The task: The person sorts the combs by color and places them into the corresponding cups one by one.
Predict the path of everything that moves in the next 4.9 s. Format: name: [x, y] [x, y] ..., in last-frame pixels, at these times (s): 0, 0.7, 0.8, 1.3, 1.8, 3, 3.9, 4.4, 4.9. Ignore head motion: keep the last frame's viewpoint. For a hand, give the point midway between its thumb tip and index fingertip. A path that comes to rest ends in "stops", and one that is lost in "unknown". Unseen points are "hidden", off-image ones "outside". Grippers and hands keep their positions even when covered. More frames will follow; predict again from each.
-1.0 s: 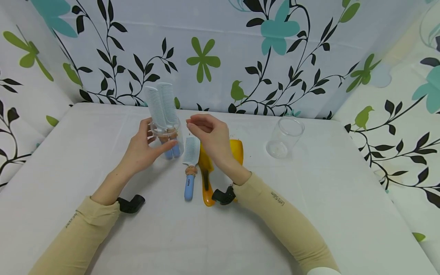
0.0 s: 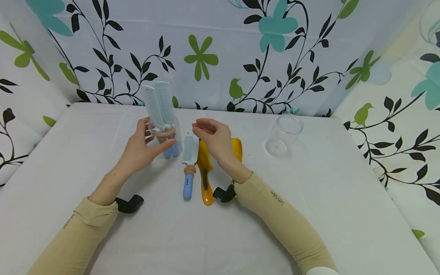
right hand: [191, 125] [194, 134] [194, 135] [195, 139] [196, 140] [191, 148] [190, 149] [190, 147] [192, 141]

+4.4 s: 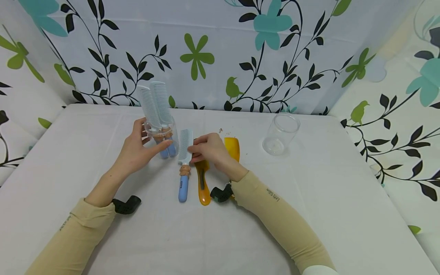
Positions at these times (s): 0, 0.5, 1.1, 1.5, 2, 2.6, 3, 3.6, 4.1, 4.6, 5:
light blue comb with bear handle: [184, 167] [186, 161] [186, 153] [187, 147] [187, 139] [188, 132] [186, 123] [184, 111] [186, 100] [189, 92] [177, 100]
right hand: [187, 146] [189, 140] [191, 132] [191, 127] [193, 121] [195, 116] [193, 108] [191, 96] [195, 86] [198, 80] [185, 87]

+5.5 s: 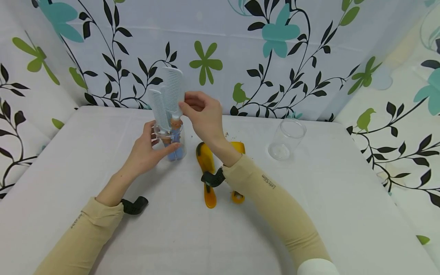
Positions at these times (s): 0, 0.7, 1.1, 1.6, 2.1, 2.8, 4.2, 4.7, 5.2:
right hand: [178, 100] [172, 105] [170, 107] [177, 111] [190, 122] [230, 128] [290, 126] [287, 130] [283, 133]

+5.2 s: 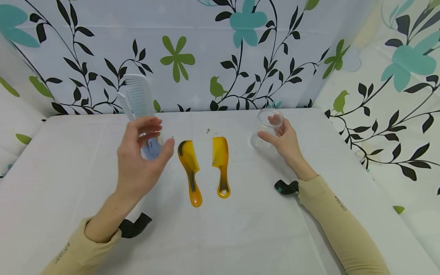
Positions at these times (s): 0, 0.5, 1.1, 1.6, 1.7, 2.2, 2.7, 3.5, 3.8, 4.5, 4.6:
amber comb with hole in handle: [223, 164] [223, 164] [223, 164] [222, 164] [222, 164] [222, 164] [226, 163] [232, 163] stops
left hand: [161, 131] [199, 135] [216, 135] [219, 145] [219, 145] [217, 141] [218, 143] [221, 145] [221, 144] stops

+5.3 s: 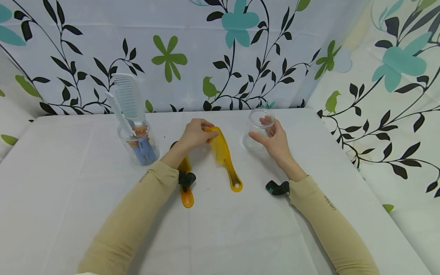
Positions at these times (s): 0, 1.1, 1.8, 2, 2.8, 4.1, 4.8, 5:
amber comb with hole in handle: [224, 156] [227, 141] [232, 117] [233, 112] [238, 92] [253, 111] [255, 119] [255, 119]
left hand: [213, 130] [213, 113] [210, 92] [209, 88] [209, 80] [232, 92] [238, 96] [236, 97]

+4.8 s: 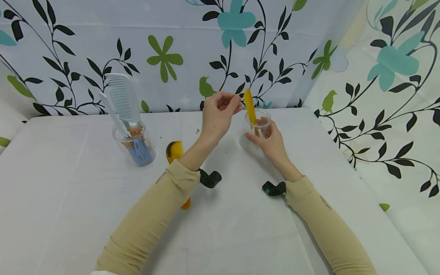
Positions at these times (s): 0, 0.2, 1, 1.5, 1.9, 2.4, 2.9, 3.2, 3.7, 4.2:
left hand: [235, 98] [234, 99] [210, 111] [194, 122] [184, 132] [178, 143] [176, 147] [176, 147] [179, 147] [180, 147]

